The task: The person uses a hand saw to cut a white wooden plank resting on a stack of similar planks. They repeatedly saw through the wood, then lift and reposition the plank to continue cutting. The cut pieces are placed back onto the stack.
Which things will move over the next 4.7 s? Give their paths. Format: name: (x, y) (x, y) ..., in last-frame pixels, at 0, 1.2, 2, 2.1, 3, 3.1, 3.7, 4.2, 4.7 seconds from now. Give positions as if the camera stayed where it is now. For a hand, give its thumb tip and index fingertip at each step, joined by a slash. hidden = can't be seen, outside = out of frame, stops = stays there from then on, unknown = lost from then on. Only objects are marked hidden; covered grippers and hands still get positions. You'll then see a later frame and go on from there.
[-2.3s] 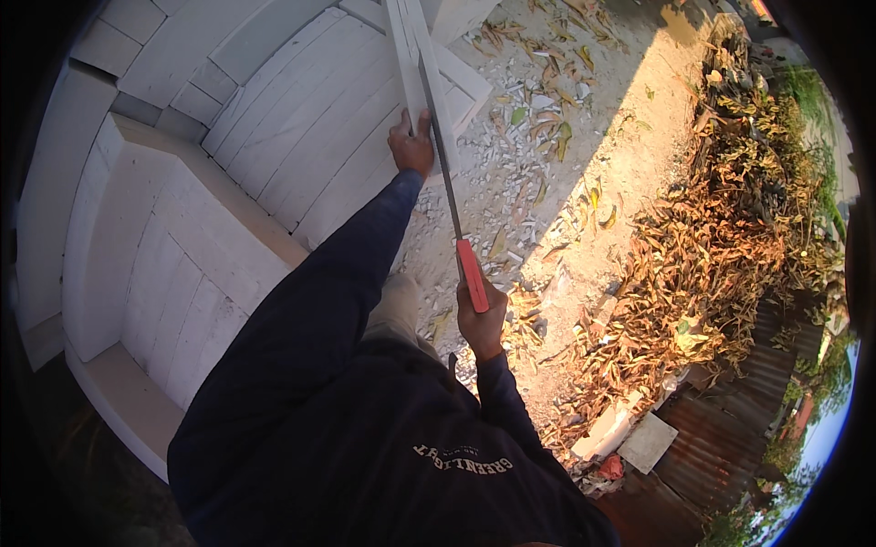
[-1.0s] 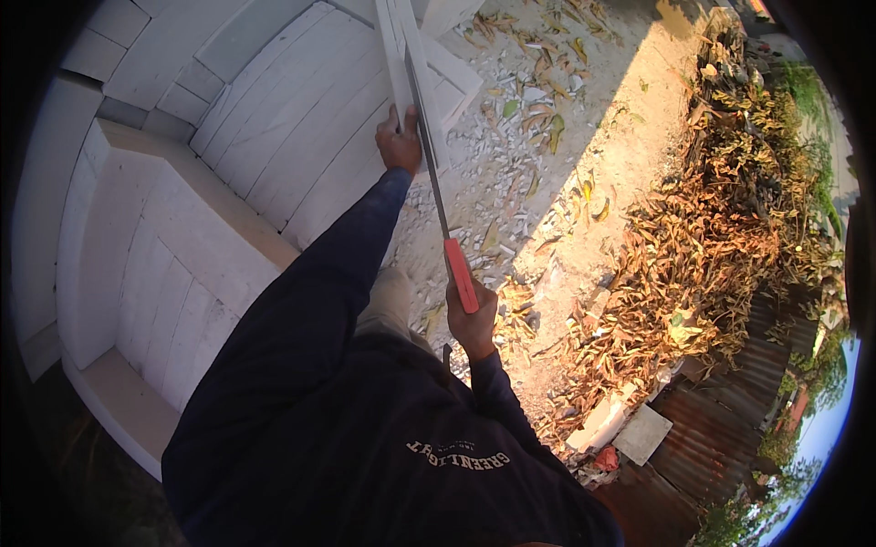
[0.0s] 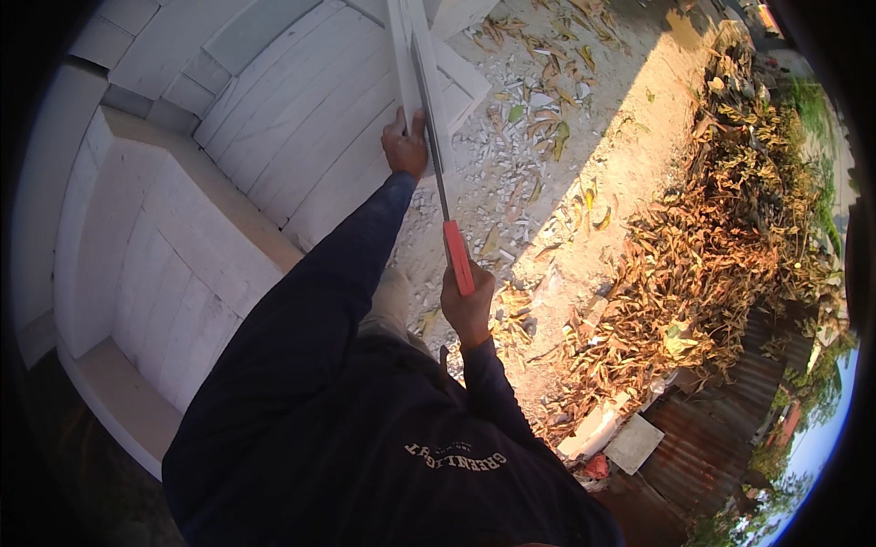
white plank with lengthwise cuts: (419, 74) (420, 76) (421, 75) (417, 75) (419, 76) (418, 78) (417, 67) (417, 62) (414, 57)
left hand: (423, 111)/(403, 108) (423, 110)/(406, 107) (424, 110)/(406, 107) (422, 109)/(403, 107) (412, 112)/(402, 109) (410, 111)/(402, 108) (413, 109)/(404, 103) (436, 88)/(420, 87) (428, 90)/(420, 96)
right hand: (453, 264)/(454, 273) (451, 276)/(454, 286) (453, 277)/(455, 288) (451, 276)/(454, 287) (446, 258)/(444, 263) (452, 268)/(451, 275) (447, 246)/(449, 257) (446, 248)/(447, 261) (445, 255)/(445, 260)

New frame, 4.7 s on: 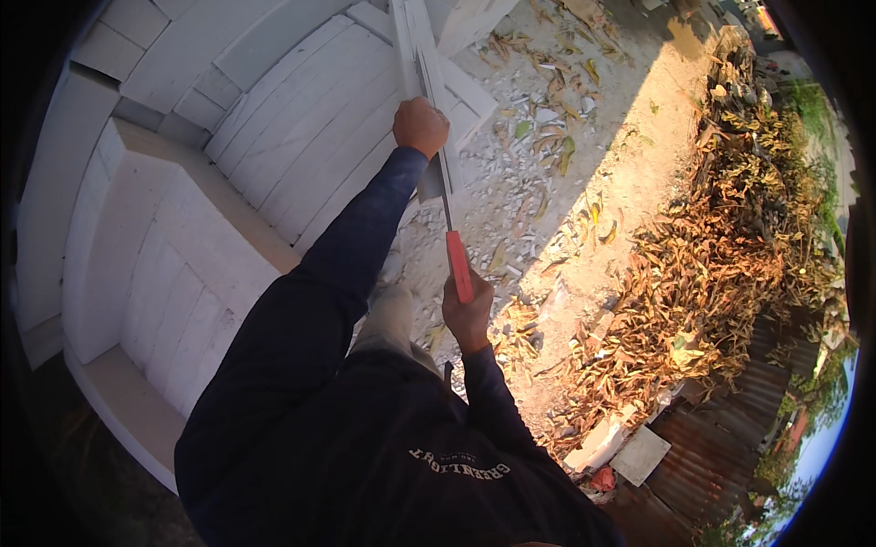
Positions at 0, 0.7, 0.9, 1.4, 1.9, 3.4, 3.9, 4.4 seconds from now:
hand saw with red handle: (446, 205) (446, 209) (444, 208) (446, 195) (446, 190) (447, 217) (453, 229) (449, 186)
white plank with lengthwise cuts: (422, 79) (423, 86) (424, 84) (422, 70) (421, 72) (426, 103) stops
left hand: (436, 113)/(427, 118) (436, 114)/(427, 118) (430, 115)/(422, 118) (437, 105)/(425, 106) (438, 102)/(426, 106) (416, 137)/(411, 128) (420, 140)/(415, 133) (426, 137)/(422, 130)
right hand: (453, 276)/(452, 281) (455, 281)/(456, 266) (453, 284)/(458, 244) (458, 265)/(460, 268) (456, 271)/(459, 236) (458, 286)/(464, 257) (462, 293)/(466, 264) (460, 261)/(466, 233)

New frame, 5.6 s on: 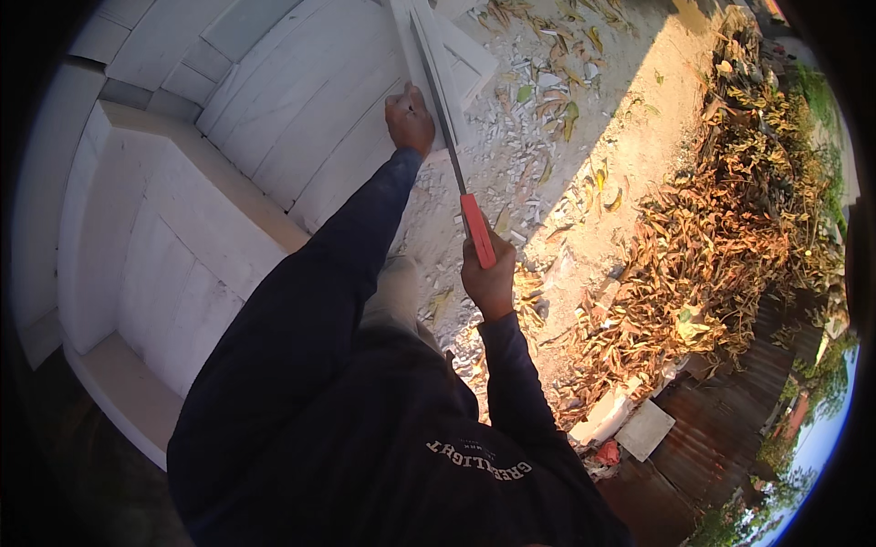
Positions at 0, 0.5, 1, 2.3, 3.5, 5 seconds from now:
hand saw with red handle: (456, 165) (470, 230) (457, 190) (457, 229) (463, 240) (527, 248)
white plank with lengthwise cuts: (426, 57) (426, 59) (428, 71) (412, 51) (416, 52) (419, 32)
left hand: (416, 92)/(410, 89) (414, 89)/(409, 86) (410, 85)/(412, 98) (394, 79)/(408, 88) (402, 83)/(407, 89) (443, 135)/(442, 99)
right hand: (472, 242)/(475, 215) (483, 300)/(490, 269) (467, 267)/(476, 231) (472, 322)/(483, 285) (474, 316)/(485, 294) (515, 336)/(517, 333)

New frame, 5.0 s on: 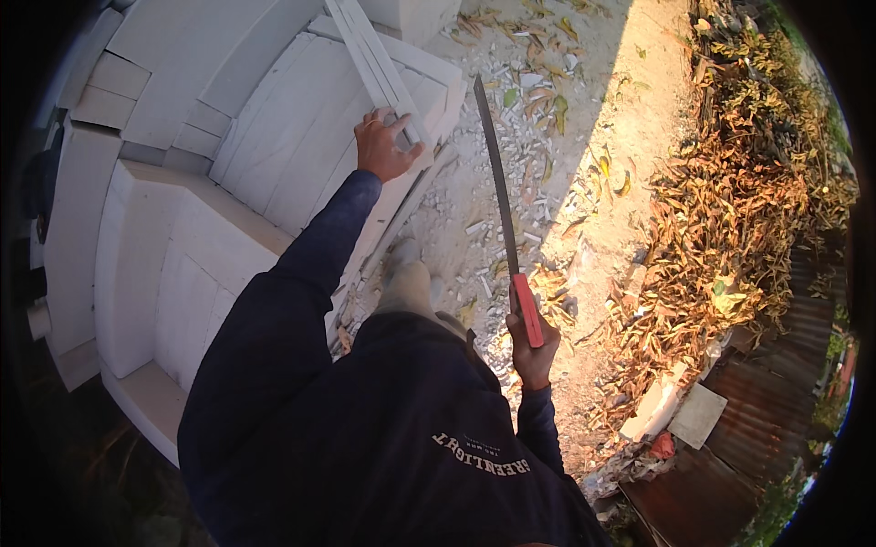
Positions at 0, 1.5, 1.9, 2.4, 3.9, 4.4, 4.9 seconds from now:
hand saw with red handle: (508, 230) (451, 213) (443, 213) (459, 211) (449, 179) (439, 180) (445, 158)
left hand: (416, 144)/(408, 113) (405, 139)/(395, 132) (402, 137)/(391, 127) (408, 137)/(390, 125) (391, 114)/(378, 100) stops
right hand: (511, 317)/(514, 315) (479, 295)/(478, 249) (472, 294)/(471, 249) (481, 289)/(486, 280) (478, 255)/(483, 232) (473, 264)/(471, 222) (483, 246)/(490, 243)

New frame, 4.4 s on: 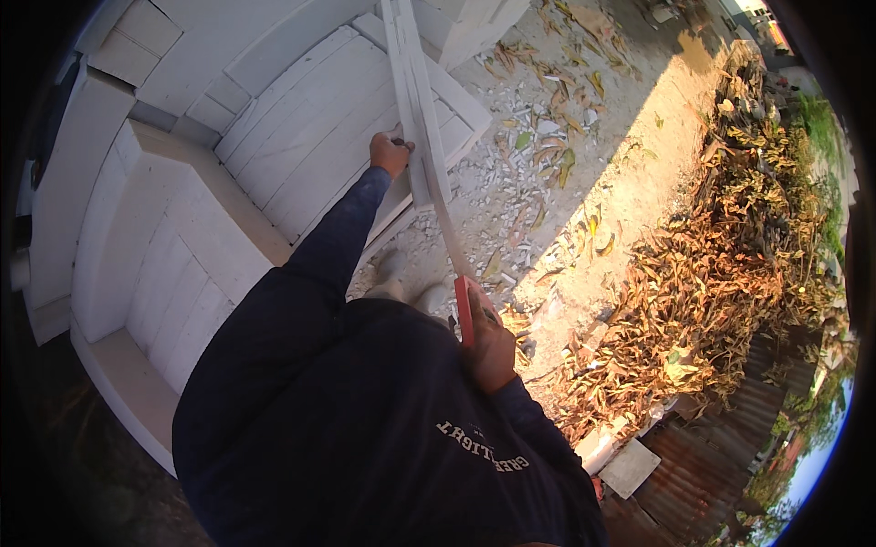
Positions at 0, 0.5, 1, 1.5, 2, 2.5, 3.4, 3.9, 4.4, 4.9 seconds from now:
hand saw with red handle: (450, 241) (465, 232) (456, 196) (455, 206) (446, 197) (454, 191) (443, 158) (446, 153) (499, 166) (492, 144)
left hand: (410, 145)/(400, 124) (414, 148)/(405, 127) (414, 149)/(405, 127) (415, 150)/(406, 128) (415, 150)/(403, 130) (417, 150)/(407, 128) (417, 152)/(408, 131) (419, 151)/(410, 131) (404, 171)/(410, 198) (401, 196)/(420, 189)
right hand: (463, 325)/(471, 288) (481, 323)/(487, 319) (472, 280)/(480, 266) (469, 286)/(477, 290) (458, 292)/(471, 241) (480, 278)/(487, 285) (464, 236)/(471, 239) (475, 227)/(486, 239) (512, 244)/(512, 249) (503, 201)/(514, 179)

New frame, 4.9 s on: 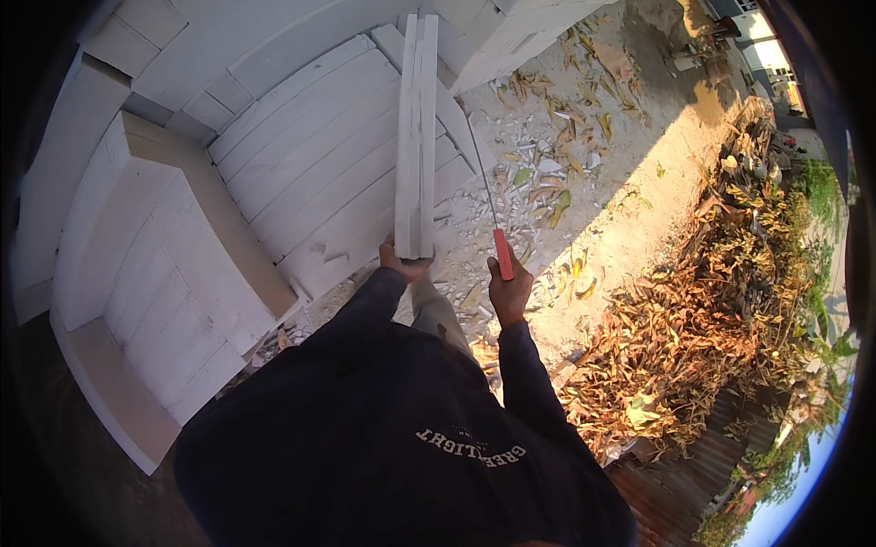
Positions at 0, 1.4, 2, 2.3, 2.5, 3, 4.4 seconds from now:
hand saw with red handle: (491, 205) (396, 208) stops
white plank with lengthwise cuts: (416, 134) (370, 125) (397, 125) (444, 123) (448, 127) (422, 144) (382, 160)
left hand: (390, 230)/(409, 225) (305, 152)/(271, 161) (375, 166)/(297, 137) (395, 184)/(360, 109) (401, 192)/(371, 116) (385, 216)/(339, 156) (363, 258)/(325, 241)
right hand: (491, 260)/(506, 239) (414, 134)/(409, 147) (428, 159)/(409, 148) (439, 185)/(428, 190) (480, 170)/(478, 176) (441, 63)/(460, 42) (388, 84)/(448, 63)

